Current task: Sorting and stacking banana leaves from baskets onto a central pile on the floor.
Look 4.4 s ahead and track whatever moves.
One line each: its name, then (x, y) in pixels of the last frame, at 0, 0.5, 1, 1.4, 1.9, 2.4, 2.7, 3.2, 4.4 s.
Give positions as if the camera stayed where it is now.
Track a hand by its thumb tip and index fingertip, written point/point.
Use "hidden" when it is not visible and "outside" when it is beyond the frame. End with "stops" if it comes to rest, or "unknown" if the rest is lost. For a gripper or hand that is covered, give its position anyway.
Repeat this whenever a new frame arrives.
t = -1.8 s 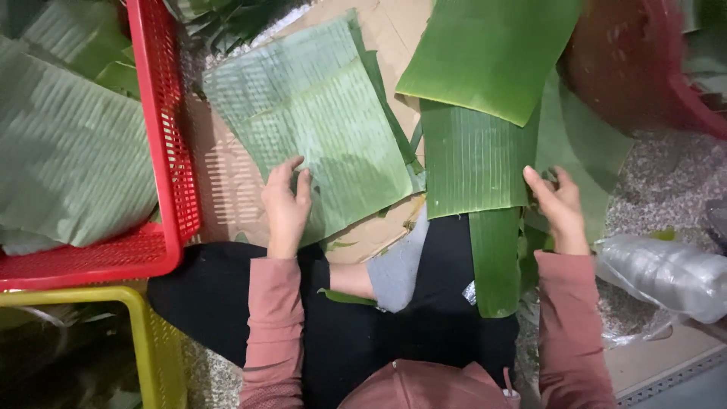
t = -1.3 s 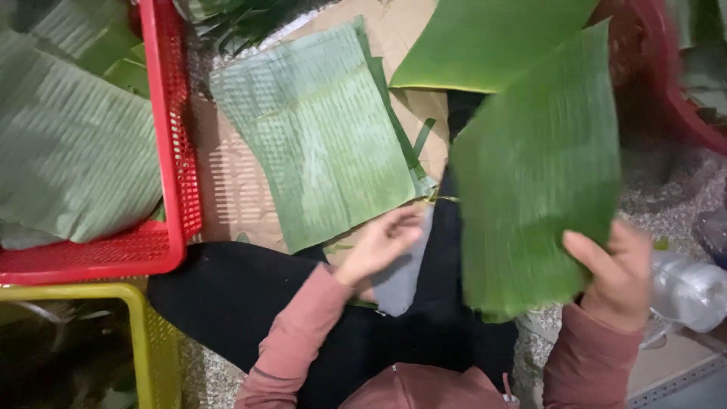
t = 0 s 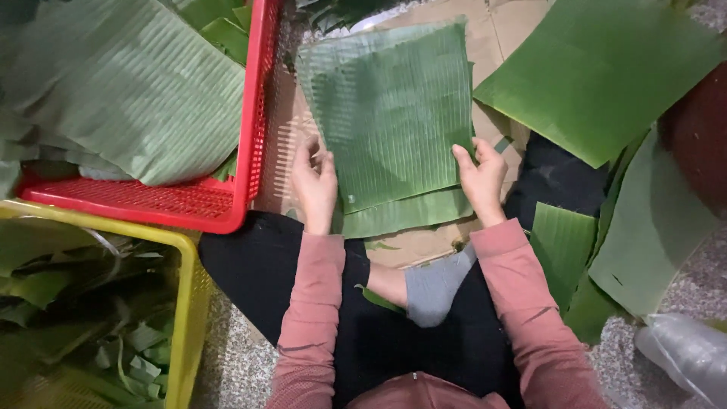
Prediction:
broad dark green banana leaf: (389, 114) (498, 68) (516, 90) stops
streaked square banana leaf: hidden hidden hidden hidden hidden hidden (68, 118) (26, 167) (391, 140)
large pale ribbed banana leaf: (142, 97) (142, 97) (161, 91) (131, 92) hidden hidden hidden hidden hidden
left hand: (330, 155)/(317, 138) (224, 150)/(197, 133) (82, 133)/(88, 149) (3, 90)/outside (234, 214)/(205, 160) (192, 166)/(114, 125) (34, 159)/(47, 149) (91, 217)/(99, 212) (329, 176)/(320, 159)
right hand: (461, 149)/(465, 142) (588, 128)/(593, 142) (607, 188)/(629, 183) (583, 200)/(608, 184) (580, 202)/(606, 187) (580, 201)/(602, 186) (583, 194)/(602, 182) (568, 196)/(598, 177) (448, 133)/(473, 101)

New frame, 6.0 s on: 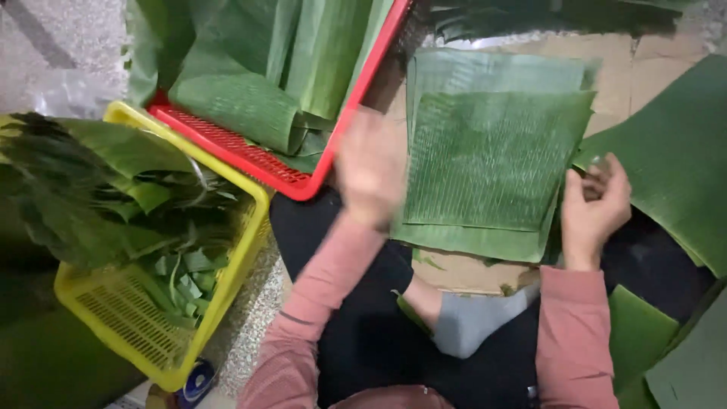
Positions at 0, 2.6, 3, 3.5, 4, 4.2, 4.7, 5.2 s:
glossy dark square banana leaf: (236, 108) (199, 87) (424, 189) (496, 195) (495, 154) (492, 155) (500, 153) (500, 153)
bright yellow-green banana leaf: (335, 57) (335, 57) (335, 57) (335, 57) (335, 57) (335, 57) (335, 57) (349, 38)
left hand: (371, 132)/(353, 123) (194, 134)/(195, 122) (437, 214)/(446, 208) (421, 186)/(417, 177) (422, 162)/(413, 139) (445, 175)/(451, 155) (296, 94)/(273, 72) (338, 103)/(310, 75)
right hand: (571, 177)/(604, 156) (682, 203)/(712, 213) (473, 217)/(475, 212) (549, 198)/(559, 181) (558, 201)/(593, 175) (551, 197)/(583, 173) (567, 193)/(585, 178) (571, 195)/(585, 183)

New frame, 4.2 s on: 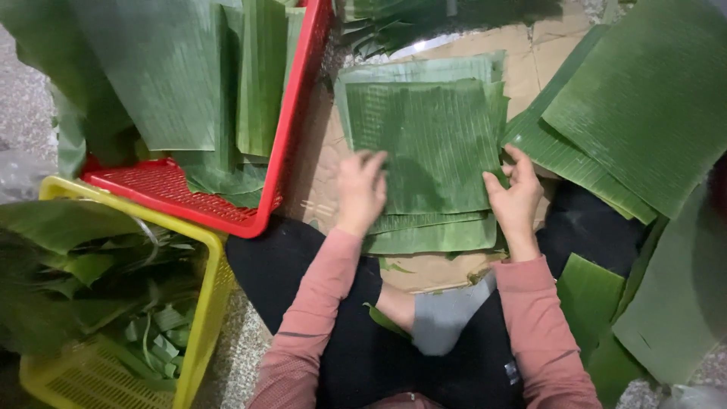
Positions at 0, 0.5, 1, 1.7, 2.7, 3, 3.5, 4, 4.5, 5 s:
bright yellow-green banana leaf: (261, 77) (261, 77) (259, 66) (458, 273) (433, 180) (429, 169) (634, 95) (615, 101) (607, 100) (605, 106)
gray-green tapered banana leaf: (157, 70) (157, 70) (157, 70) (157, 70) (157, 70) (157, 70) (151, 72) (91, 82) (142, 102) (156, 107)
left hand: (384, 175)/(384, 155) (223, 127)/(194, 111) (273, 128)/(239, 106) (371, 271)/(381, 269) (373, 202)/(362, 188) (366, 192)/(352, 179) (226, 142)/(171, 113) (151, 116)/(170, 123) (272, 112)/(271, 102) (269, 103)/(289, 76)
right hand: (486, 176)/(508, 148) (493, 169)/(503, 152) (498, 171)/(505, 157) (522, 184)/(461, 186) (484, 193)/(481, 190) (473, 196)/(483, 191) (650, 176)/(655, 176) (654, 178)/(648, 174) (637, 175)/(641, 167) (642, 177)/(645, 173)

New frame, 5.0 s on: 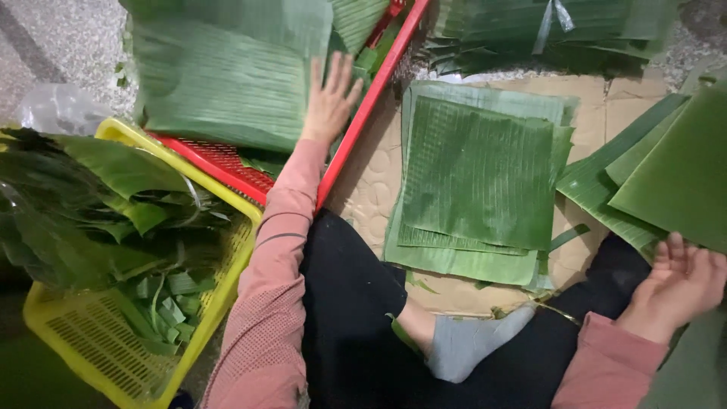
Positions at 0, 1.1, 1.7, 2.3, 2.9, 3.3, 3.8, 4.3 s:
bright yellow-green banana leaf: (682, 176) (688, 180) (688, 180) (688, 180) (688, 180) (688, 180) (688, 180) outside
smooth deep green banana leaf: hidden hidden hidden hidden (453, 153) (476, 189) stops
left hand: (331, 99)/(357, 77) (249, 31)/(250, 45) outside outside (422, 238)/(404, 217) (407, 226)/(396, 208) (448, 253)/(457, 238) (475, 277)/(478, 239)
right hand: (699, 255)/(704, 252) (696, 248)/(706, 237) (694, 250)/(691, 242) (698, 241)/(690, 233) (570, 283)/(516, 228) (521, 249)/(546, 231) (594, 234)/(625, 226) (638, 226)/(657, 202)

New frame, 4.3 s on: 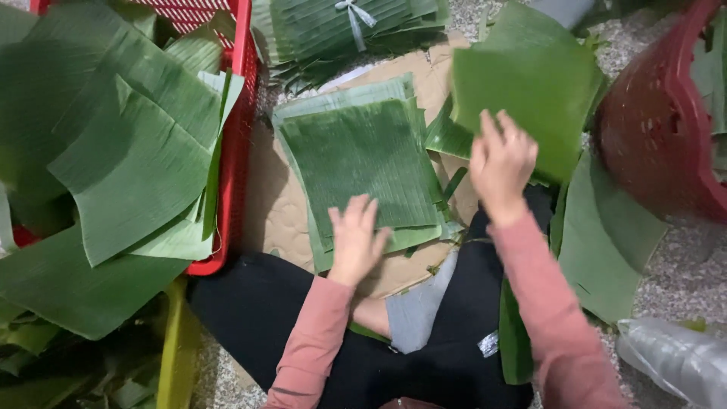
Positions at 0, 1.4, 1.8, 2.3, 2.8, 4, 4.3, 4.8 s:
bright yellow-green banana leaf: (523, 102) (364, 157) (411, 207) stops
ribbed banana leaf with pale underside: (534, 28) (534, 28) (534, 28) (572, 78) (538, 55) (363, 128) stops
left hand: (389, 235)/(378, 202) (339, 183)/(333, 159) (374, 202)/(373, 178) (373, 193)/(372, 168) (372, 187)/(365, 164) (372, 193)/(372, 168) (372, 192)/(371, 167) (373, 181)/(370, 156)
right hand: (479, 139)/(479, 115) (417, 180)/(431, 159) (429, 190)/(449, 166) (527, 155)/(544, 122) (565, 122)/(563, 102) (451, 154)/(457, 131) (515, 143)/(521, 133) (524, 301)/(573, 276)

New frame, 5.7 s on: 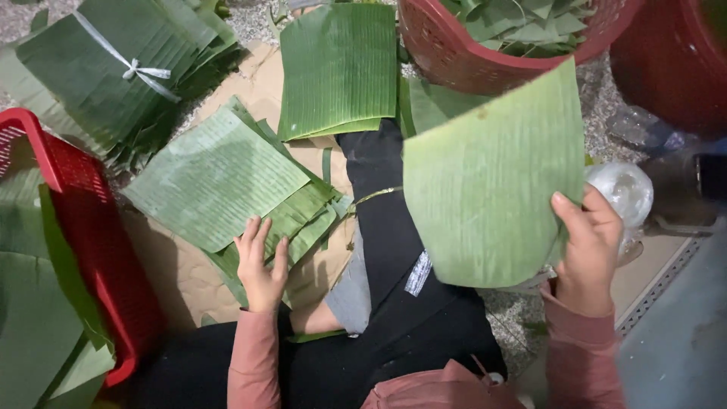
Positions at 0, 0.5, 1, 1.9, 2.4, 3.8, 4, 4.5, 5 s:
narrow green banana leaf strip: (458, 168) (462, 135) (465, 112) stops
pale green square banana leaf: (494, 182) (559, 109) (474, 172) (422, 185) (331, 213) (253, 224) (252, 221) (247, 230) (247, 230)
split green banana leaf: (32, 324) (32, 324) (32, 324) (32, 324) (32, 324) (32, 324) (32, 324) (32, 324) outside
left hand: (286, 243)/(269, 222) (311, 244)/(300, 222) (315, 244)/(305, 224) (351, 243)/(361, 239) (273, 265)/(271, 257) (191, 261)/(174, 260) (202, 248)/(185, 246) (31, 349)/(4, 336) outside
right hand: (560, 204)/(563, 179) (599, 135)/(632, 105) (447, 187)/(446, 176) (480, 203)/(484, 203) (385, 210)/(392, 200) (298, 172)/(300, 167) (295, 170)/(294, 168) (303, 165)/(301, 159) (295, 166)/(290, 161)

